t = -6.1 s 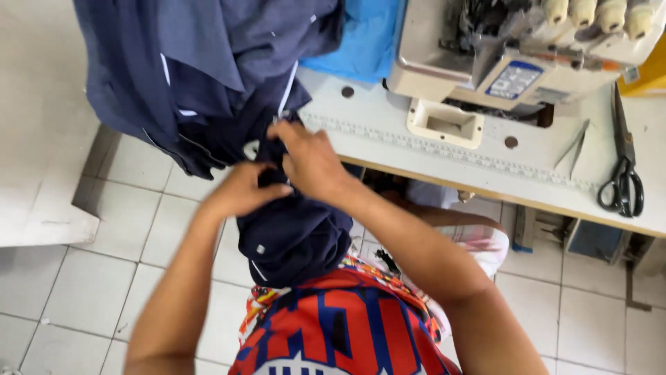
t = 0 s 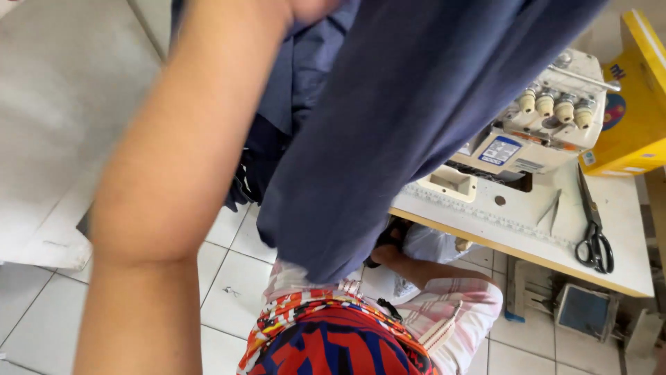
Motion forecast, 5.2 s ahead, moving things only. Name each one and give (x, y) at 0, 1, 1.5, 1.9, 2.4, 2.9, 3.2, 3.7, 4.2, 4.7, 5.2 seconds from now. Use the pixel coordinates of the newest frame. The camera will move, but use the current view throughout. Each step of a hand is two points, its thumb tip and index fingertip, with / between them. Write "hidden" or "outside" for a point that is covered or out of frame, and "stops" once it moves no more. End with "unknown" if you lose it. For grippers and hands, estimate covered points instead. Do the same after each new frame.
navy blue trousers: (401, 109) (460, 203) (480, 235) (363, 247) (430, 270) (370, 206) (395, 230) (404, 219) (405, 232) (413, 229) (420, 228)
left hand: (384, 4)/(408, 8) (231, 184)/(241, 130) (297, 255)/(298, 244) (156, 189)/(161, 183) (357, 354)/(302, 295) (331, 227)/(266, 180) (431, 143)/(444, 118) (453, 130)/(446, 115) (400, 149)/(424, 144) (385, 134)/(388, 131) (427, 153)/(421, 154)

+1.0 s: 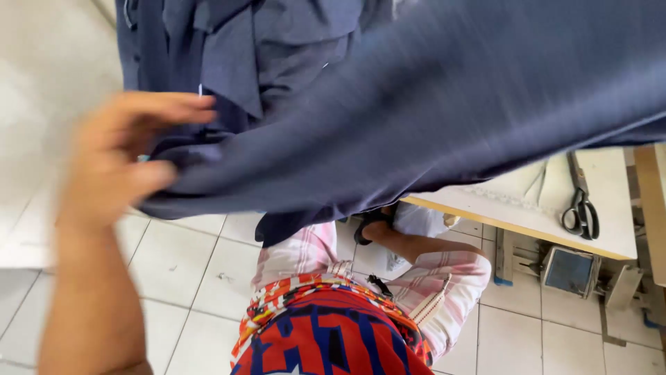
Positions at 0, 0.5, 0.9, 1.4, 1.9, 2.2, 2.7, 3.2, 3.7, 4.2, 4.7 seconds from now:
navy blue trousers: (436, 178) (459, 209) (339, 229) (380, 263) (332, 190) (369, 211) (379, 198) (379, 212) (385, 210) (393, 207) (392, 206)
left hand: (183, 176)/(186, 115) (275, 241)/(276, 230) (110, 184)/(116, 177) (292, 365)/(240, 300) (278, 220)/(203, 172) (402, 117)/(415, 88) (425, 101)/(419, 85) (370, 125)/(396, 118) (351, 110)/(354, 107) (396, 128)/(391, 129) (446, 76)/(438, 83)

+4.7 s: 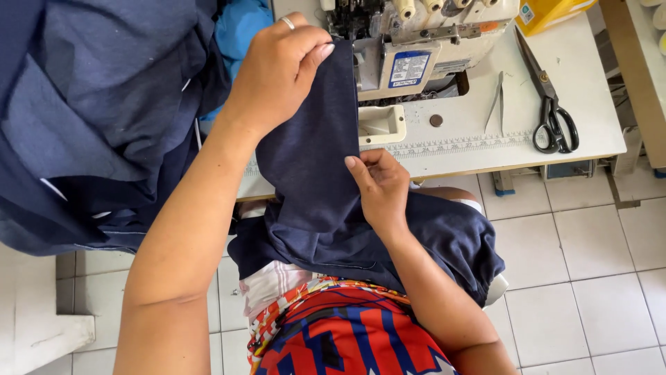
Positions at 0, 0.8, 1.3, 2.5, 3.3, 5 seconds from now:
navy blue trousers: (333, 214) (331, 212) (329, 211) (317, 202) (327, 214) (332, 211)
left hand: (327, 42)/(325, 51) (326, 72)/(316, 56) (326, 53)/(311, 58) unknown
right hand: (351, 159)/(358, 166) (355, 183)/(363, 188) (360, 163)/(384, 155) (355, 118)/(374, 102) (348, 224)/(345, 230) (355, 230)/(359, 241)

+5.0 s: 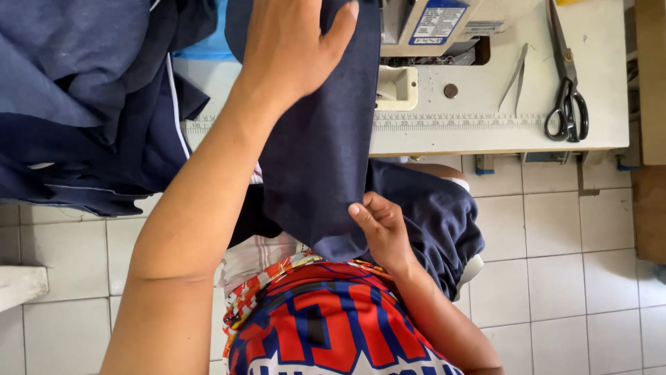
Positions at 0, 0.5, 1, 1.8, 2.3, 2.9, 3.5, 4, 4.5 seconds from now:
navy blue trousers: (328, 182) (323, 143) (318, 137) (283, 134) (237, 179) (276, 168) (268, 198) (260, 208) (216, 227)
right hand: (353, 205)/(355, 217) (364, 146)/(358, 154) (360, 134)/(365, 144) (271, 113)/(258, 104) (303, 303)/(268, 275) (303, 245)/(297, 241) (290, 282)/(276, 278) (274, 278)/(255, 263) (236, 279)/(210, 265)

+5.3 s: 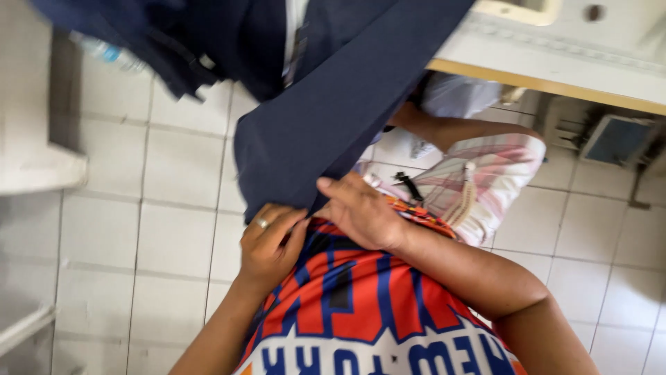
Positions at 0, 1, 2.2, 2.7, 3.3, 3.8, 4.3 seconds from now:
navy blue trousers: (338, 104) (366, 96) (426, 70) (436, 32) outside (395, 52) (405, 50)
left hand: (307, 217)/(306, 211) (334, 233)/(342, 231) unknown
right hand: (320, 177)/(298, 158) (450, 72)/(452, 89) (484, 87)/(509, 78) outside outside (406, 138)/(397, 137) (415, 141)/(408, 127)

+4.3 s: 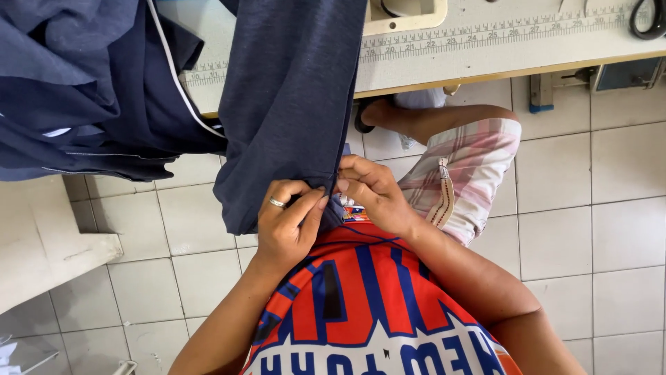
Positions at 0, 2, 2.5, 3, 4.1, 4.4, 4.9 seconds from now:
navy blue trousers: (291, 104) (322, 38) (312, 14) (242, 18) (271, 29) outside outside
right hand: (334, 182)/(323, 171) (381, 47)/(371, 59) outside/(372, 3) (356, 16)/(342, 7) (369, 4)/outside (374, 40)/(368, 42) (392, 41)/(375, 63)

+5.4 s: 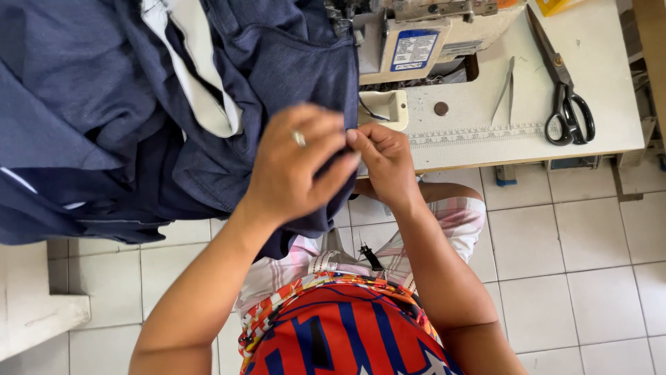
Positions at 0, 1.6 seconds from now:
navy blue trousers: (271, 99) (230, 126)
left hand: (357, 152)/(342, 137) (95, 72)/(102, 74)
right hand: (354, 130)/(351, 146) (342, 145)/(312, 120)

